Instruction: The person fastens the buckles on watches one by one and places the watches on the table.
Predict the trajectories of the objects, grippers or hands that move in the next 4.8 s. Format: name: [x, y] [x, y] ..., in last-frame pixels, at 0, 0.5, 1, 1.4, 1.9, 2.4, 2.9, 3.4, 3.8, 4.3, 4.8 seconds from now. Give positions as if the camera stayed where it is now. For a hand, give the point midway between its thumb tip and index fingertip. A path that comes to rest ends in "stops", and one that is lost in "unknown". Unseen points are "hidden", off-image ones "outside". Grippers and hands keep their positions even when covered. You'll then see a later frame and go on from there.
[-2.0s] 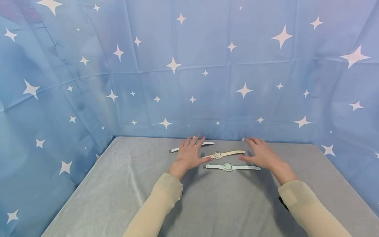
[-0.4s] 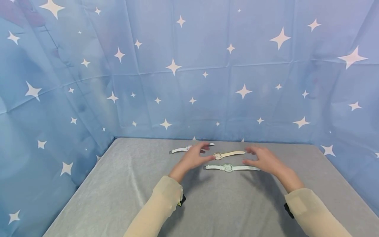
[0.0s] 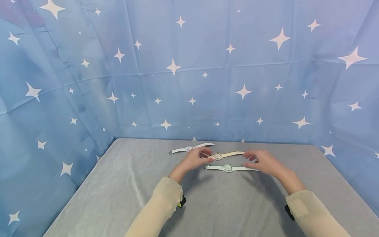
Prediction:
left hand: [218, 157] [218, 160] [219, 162] [218, 164] [219, 165] [219, 167] [218, 172] [218, 173] [218, 173] [218, 172] [217, 170]
right hand: [247, 162] [247, 164] [248, 166] [248, 166] [249, 166] [249, 167] [250, 173] [250, 174] [249, 173] stops

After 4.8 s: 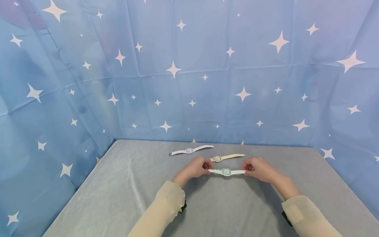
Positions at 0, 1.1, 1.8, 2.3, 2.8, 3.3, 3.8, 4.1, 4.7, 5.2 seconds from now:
mint green watch: [226, 172] [225, 171] [222, 164] [220, 159] [220, 155] [219, 151] stops
left hand: [216, 172] [215, 170] [211, 163] [210, 157] [209, 153] [208, 151] [208, 147] stops
right hand: [248, 173] [248, 171] [244, 167] [243, 162] [244, 157] [244, 151] [245, 147] stops

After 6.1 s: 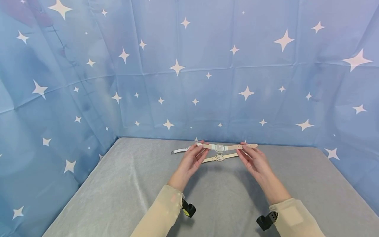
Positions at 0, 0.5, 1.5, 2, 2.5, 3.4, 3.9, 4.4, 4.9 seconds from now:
mint green watch: [220, 148] [220, 149] [220, 151] [220, 153] [219, 154] [219, 155] stops
right hand: [248, 144] [248, 144] [244, 146] [244, 146] [243, 145] [242, 145] [241, 146] stops

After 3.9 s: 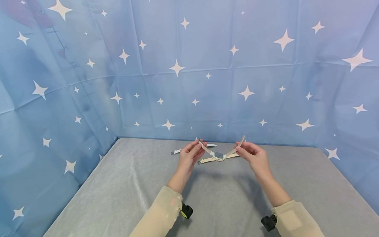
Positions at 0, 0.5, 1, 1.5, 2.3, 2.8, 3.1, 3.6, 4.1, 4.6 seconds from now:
mint green watch: [219, 155] [219, 157] [219, 157] [219, 158] [219, 159] [219, 161] [219, 161] [219, 163] stops
left hand: [206, 143] [206, 143] [207, 144] [208, 144] [209, 145] [210, 147] [210, 148] [211, 149] [213, 150] [215, 151]
right hand: [241, 146] [240, 146] [239, 147] [239, 148] [238, 150] [236, 151] [236, 152] [235, 153] [234, 155] [232, 155]

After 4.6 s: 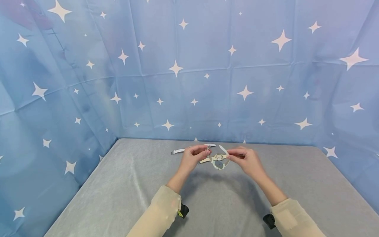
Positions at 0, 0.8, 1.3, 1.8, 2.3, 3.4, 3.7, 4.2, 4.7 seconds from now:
left hand: [214, 151] [214, 152] [215, 152] [217, 153] [218, 155] [219, 157] [220, 157] [221, 159] [221, 160]
right hand: [231, 155] [230, 157] [229, 158] [229, 159] [227, 160] stops

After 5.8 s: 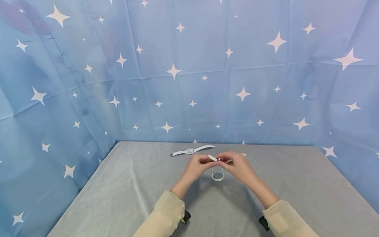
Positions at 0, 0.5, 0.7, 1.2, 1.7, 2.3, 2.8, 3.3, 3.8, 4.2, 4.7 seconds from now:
mint green watch: [218, 172] [217, 173] [216, 173] [213, 166] [214, 163] [214, 162] [214, 162] [214, 163] [212, 167] stops
right hand: [220, 162] [220, 162] [221, 162] [223, 160] [224, 158] [224, 155] [225, 154] stops

